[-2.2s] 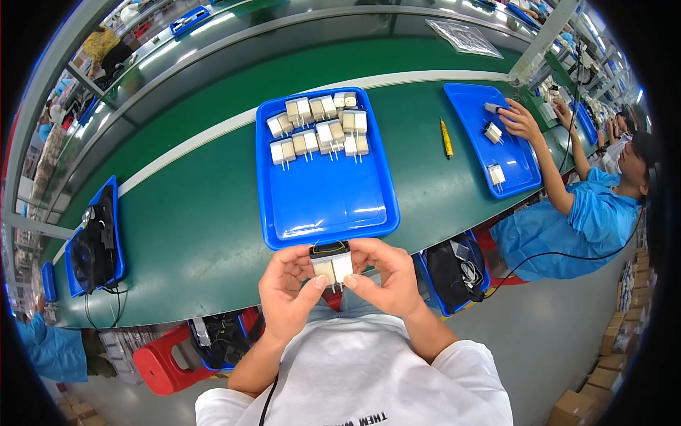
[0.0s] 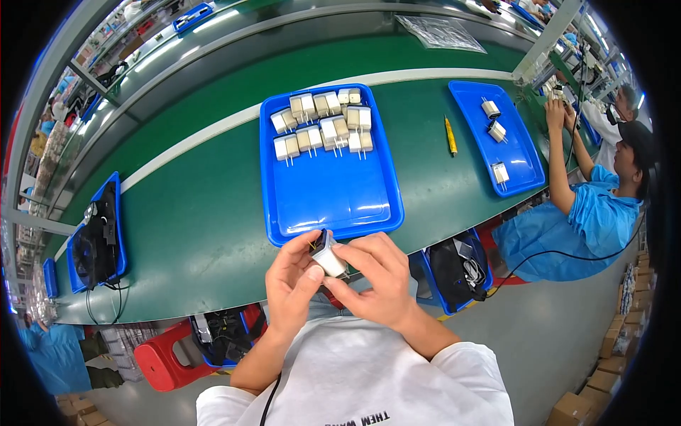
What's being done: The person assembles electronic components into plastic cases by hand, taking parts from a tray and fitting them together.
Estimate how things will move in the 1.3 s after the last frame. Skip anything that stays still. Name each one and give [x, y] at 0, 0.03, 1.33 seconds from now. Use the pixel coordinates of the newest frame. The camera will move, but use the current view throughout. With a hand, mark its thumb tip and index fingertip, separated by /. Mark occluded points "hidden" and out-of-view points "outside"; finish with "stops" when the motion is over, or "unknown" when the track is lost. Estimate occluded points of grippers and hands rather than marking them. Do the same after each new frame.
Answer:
white and beige plug charger with black end cap: [328, 257] [328, 257] [332, 280]
left hand: [317, 266]/[315, 234] [318, 267]/[315, 235] [328, 306]/[308, 256]
right hand: [331, 278]/[338, 249] [331, 279]/[336, 250] [345, 298]/[344, 258]

